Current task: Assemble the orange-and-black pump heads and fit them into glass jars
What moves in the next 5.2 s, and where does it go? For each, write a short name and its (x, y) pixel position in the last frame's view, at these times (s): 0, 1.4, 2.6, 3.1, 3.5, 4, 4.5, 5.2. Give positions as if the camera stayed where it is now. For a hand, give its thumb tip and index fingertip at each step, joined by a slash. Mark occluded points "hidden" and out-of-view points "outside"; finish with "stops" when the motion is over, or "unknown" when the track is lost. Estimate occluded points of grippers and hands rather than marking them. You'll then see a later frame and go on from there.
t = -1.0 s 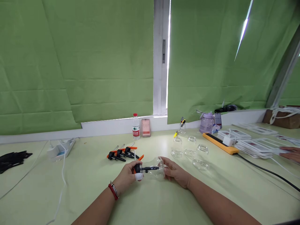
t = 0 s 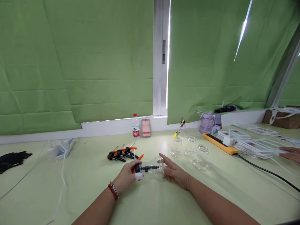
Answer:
orange-and-black pump head: (139, 167) (139, 168) (139, 169) (139, 169) (140, 170) (141, 165) (157, 151) (153, 141)
clear glass jar: (156, 168) (155, 169) (155, 170) (154, 170) (155, 170) (157, 169) (158, 165) (152, 152)
left hand: (144, 176)/(144, 164) (144, 177)/(144, 164) (143, 178)/(143, 164) (143, 177)/(143, 165) (144, 178)/(144, 165) (144, 171)/(139, 152) (140, 176)/(141, 160) (135, 166)/(133, 157)
right hand: (164, 167)/(159, 159) (162, 168)/(157, 159) (162, 165)/(157, 160) (162, 168)/(158, 157) (163, 167)/(158, 156) (159, 177)/(158, 159) (158, 172)/(161, 162) (154, 160)/(155, 147)

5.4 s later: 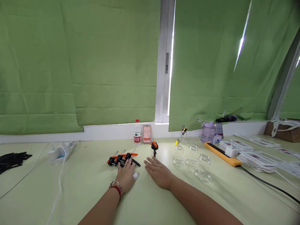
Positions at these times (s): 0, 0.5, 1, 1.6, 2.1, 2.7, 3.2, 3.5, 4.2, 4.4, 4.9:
orange-and-black pump head: (155, 147) (162, 142) stops
clear glass jar: (154, 157) (162, 153) stops
orange-and-black pump head: (130, 157) (130, 157) (133, 158) (143, 174) (141, 176) (134, 166) (134, 166) (135, 167) (140, 171) stops
clear glass jar: (178, 156) (178, 156) (178, 156) (178, 156) (178, 156) (170, 160) (160, 165) (158, 169) (154, 174) stops
left hand: (137, 173)/(135, 164) (137, 173)/(136, 165) (136, 174)/(135, 167) (141, 181)/(145, 167) (140, 183)/(142, 169) (135, 172)/(135, 161) (135, 171)/(135, 161) (135, 173)/(136, 162) (139, 178)/(141, 165) stops
right hand: (151, 173)/(144, 167) (150, 164)/(148, 158) (141, 169)/(139, 172) (155, 179)/(156, 177) (174, 156)/(185, 146) (169, 167)/(172, 155) (171, 174)/(162, 158) (165, 176)/(158, 161) (156, 186)/(154, 165) stops

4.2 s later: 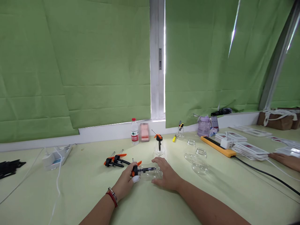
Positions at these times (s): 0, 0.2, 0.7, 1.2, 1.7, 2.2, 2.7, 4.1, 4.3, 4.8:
orange-and-black pump head: (137, 170) (136, 170) (137, 171) (136, 170) (135, 174) (133, 176) (134, 175) (133, 178) stops
clear glass jar: (152, 171) (152, 172) (152, 172) (152, 172) (150, 176) (148, 179) (148, 178) (150, 179) stops
left hand: (138, 177)/(139, 164) (138, 176)/(138, 163) (138, 179)/(140, 163) (141, 176)/(135, 160) (137, 167)/(138, 170) (134, 164)/(136, 179) (134, 164)/(136, 176) (134, 165)/(136, 173) stops
right hand: (154, 183)/(152, 162) (154, 183)/(152, 163) (155, 184)/(152, 163) (155, 184)/(152, 163) (153, 186)/(150, 166) (153, 186)/(148, 173) (154, 184)/(149, 173) (154, 187)/(152, 167) (153, 190)/(152, 168) (153, 185)/(152, 169)

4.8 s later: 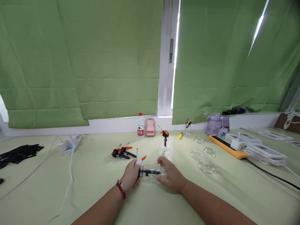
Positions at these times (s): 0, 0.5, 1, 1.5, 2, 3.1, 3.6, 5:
orange-and-black pump head: (140, 171) (142, 168) (140, 166) stops
clear glass jar: (156, 173) (158, 172) (155, 168) (154, 163) (155, 169) (156, 169) (155, 167) (154, 168)
left hand: (142, 158)/(142, 165) (149, 162)/(144, 164) (144, 158)/(141, 161) (141, 155)/(139, 160) (143, 156)/(141, 161) (143, 157)/(141, 161) (140, 155)/(141, 163) (138, 155)/(139, 163)
right hand: (158, 178)/(158, 163) (162, 158)/(157, 160) (161, 167)/(157, 157) (162, 166)/(158, 152) (162, 162)/(157, 156) (161, 163)/(156, 163) (159, 173)/(157, 154) (158, 176)/(157, 155)

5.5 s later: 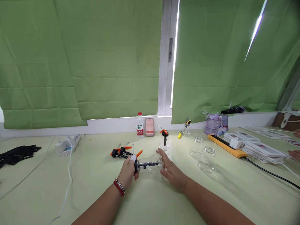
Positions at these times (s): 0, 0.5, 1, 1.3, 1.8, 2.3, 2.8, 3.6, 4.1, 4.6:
orange-and-black pump head: (137, 164) (140, 167) (141, 167) (145, 168) (169, 153) (175, 140) (179, 135) stops
clear glass jar: (154, 164) (156, 168) (157, 169) (158, 170) (178, 155) (178, 151) (179, 147) (181, 145) stops
orange-and-black pump head: (124, 151) (124, 151) (124, 151) (124, 151) (124, 151) (124, 151) (124, 151) (127, 152) (131, 150) (132, 150)
clear glass jar: (207, 160) (207, 160) (207, 160) (207, 160) (207, 160) (207, 160) (207, 160) (207, 159) (187, 159) (173, 161)
left hand: (137, 155)/(138, 163) (139, 158)/(139, 166) (139, 158)/(137, 164) (142, 159)/(140, 165) (139, 159)/(137, 159) (131, 163)/(134, 156) (128, 159)/(129, 151) (129, 159)/(130, 156) (133, 162)/(134, 162) (132, 157)/(133, 149)
right hand: (161, 168)/(158, 152) (159, 174)/(158, 157) (159, 175)/(157, 160) (158, 185)/(153, 159) (175, 162)/(174, 149) (174, 151)/(177, 146) (179, 148)/(182, 142) (204, 140)/(206, 142) (185, 144)/(186, 145) (172, 152)/(170, 147)

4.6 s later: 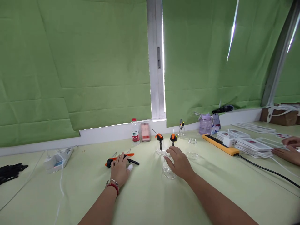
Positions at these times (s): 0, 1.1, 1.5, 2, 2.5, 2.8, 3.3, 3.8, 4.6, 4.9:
orange-and-black pump head: (127, 159) (131, 168) (132, 169) (131, 171) (131, 166) (136, 169) (141, 172) (140, 172) (134, 176) (135, 175)
clear glass jar: (169, 166) (164, 167) (163, 164) (162, 161) (162, 166) (158, 170) (157, 171) (156, 173) (149, 181) (150, 179)
left hand: (128, 166)/(128, 157) (130, 173)/(132, 163) (130, 176)/(133, 164) (131, 177)/(133, 165) (131, 173)/(133, 162) (136, 177)/(139, 165) (143, 178)/(143, 167) (139, 167)/(139, 164) (136, 164)/(136, 176) (136, 164)/(137, 173)
right hand: (167, 157)/(165, 152) (166, 181)/(164, 164) (167, 178)/(164, 159) (168, 167)/(166, 156) (168, 171)/(165, 159) (165, 177)/(161, 162) (163, 180)/(159, 164) (163, 182)/(158, 162) (154, 193)/(146, 177) (155, 194)/(150, 169)

